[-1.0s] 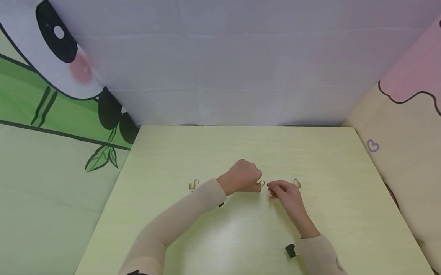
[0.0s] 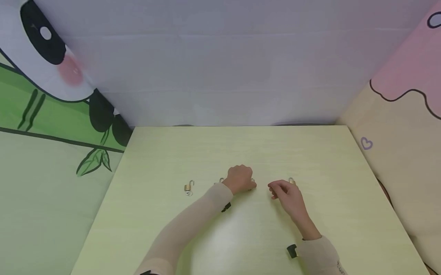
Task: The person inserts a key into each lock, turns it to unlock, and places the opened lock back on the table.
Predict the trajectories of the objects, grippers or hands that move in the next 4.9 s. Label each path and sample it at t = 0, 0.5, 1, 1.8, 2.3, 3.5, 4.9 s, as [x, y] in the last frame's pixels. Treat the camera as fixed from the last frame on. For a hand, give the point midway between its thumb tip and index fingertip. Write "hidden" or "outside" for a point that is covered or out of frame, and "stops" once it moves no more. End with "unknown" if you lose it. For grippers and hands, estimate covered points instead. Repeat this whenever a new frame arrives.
left hand: [243, 182] [242, 182] [243, 182] [249, 180] [262, 177] [287, 182] [284, 179]
right hand: [264, 184] [270, 185] [271, 186] [277, 189] [292, 198] [306, 208] [300, 213]

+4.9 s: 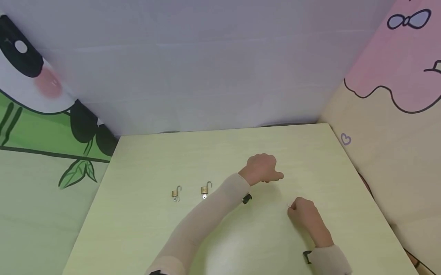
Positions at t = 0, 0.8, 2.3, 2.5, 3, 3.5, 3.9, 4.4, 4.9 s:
small brass padlock: hidden hidden hidden hidden [265, 173] [264, 172] [264, 173] [260, 181] [260, 186]
small silver key: hidden [280, 201] [271, 183] [269, 183] [266, 183] [264, 182] [263, 183] hidden hidden
left hand: [268, 177] [262, 176] [262, 179] [261, 178] [258, 177] [257, 177] [256, 178] [251, 182] [248, 186]
right hand: [286, 210] [274, 200] [266, 183] [265, 182] [261, 183] [257, 183] [257, 186] [267, 186] [265, 186]

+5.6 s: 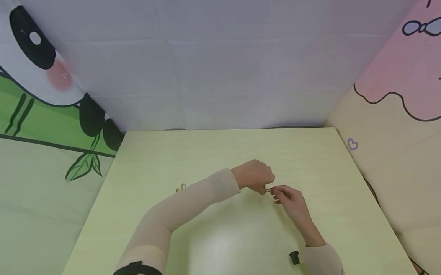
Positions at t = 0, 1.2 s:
small brass padlock: [267, 190] [274, 182]
left hand: [255, 187] [264, 185]
right hand: [266, 190] [278, 192]

